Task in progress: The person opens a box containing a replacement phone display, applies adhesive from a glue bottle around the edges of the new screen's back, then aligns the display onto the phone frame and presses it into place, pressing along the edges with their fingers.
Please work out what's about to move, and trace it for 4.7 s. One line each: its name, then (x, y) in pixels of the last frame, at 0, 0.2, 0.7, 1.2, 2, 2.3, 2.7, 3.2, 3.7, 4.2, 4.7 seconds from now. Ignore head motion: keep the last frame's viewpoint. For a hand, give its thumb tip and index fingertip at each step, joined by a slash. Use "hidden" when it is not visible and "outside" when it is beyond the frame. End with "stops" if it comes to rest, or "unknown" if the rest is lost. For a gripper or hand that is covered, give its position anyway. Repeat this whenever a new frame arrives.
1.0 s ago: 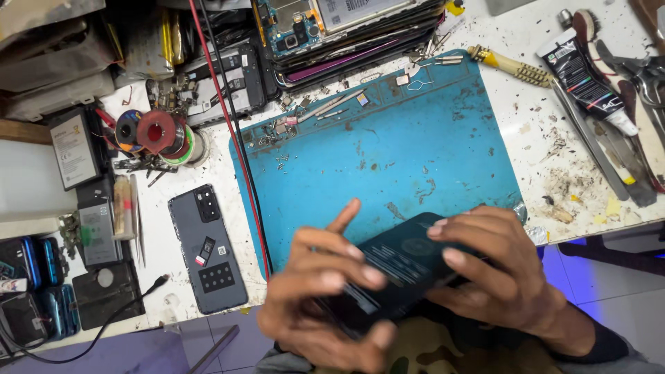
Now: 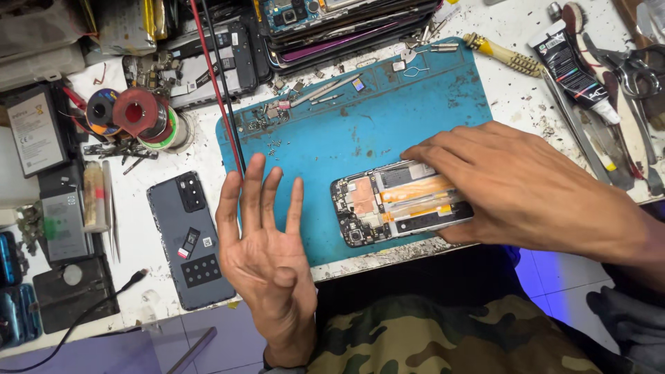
black phone with Meetoo display and open back: (414, 202) (410, 188) (473, 115) (444, 128) (499, 86) (428, 148) (415, 187) (464, 263) (451, 287) (481, 245) (452, 229)
left hand: (290, 271)/(236, 175) (282, 274)/(232, 181) (427, 290)/(419, 253) (448, 289)/(446, 229) (484, 280)/(487, 209) (437, 235)/(405, 177) (437, 254)/(395, 180) (450, 291)/(401, 169) (464, 304)/(502, 193) (362, 303)/(342, 137) (490, 329)/(481, 306)
right hand: (452, 240)/(417, 152) (444, 235)/(420, 138) (490, 212)/(451, 111) (458, 204)/(428, 123) (501, 192)/(437, 86) (432, 213)/(449, 106) (416, 205)/(452, 123) (474, 292)/(411, 232) (576, 274)/(425, 270) (600, 262)/(399, 258) (538, 227)/(390, 223)

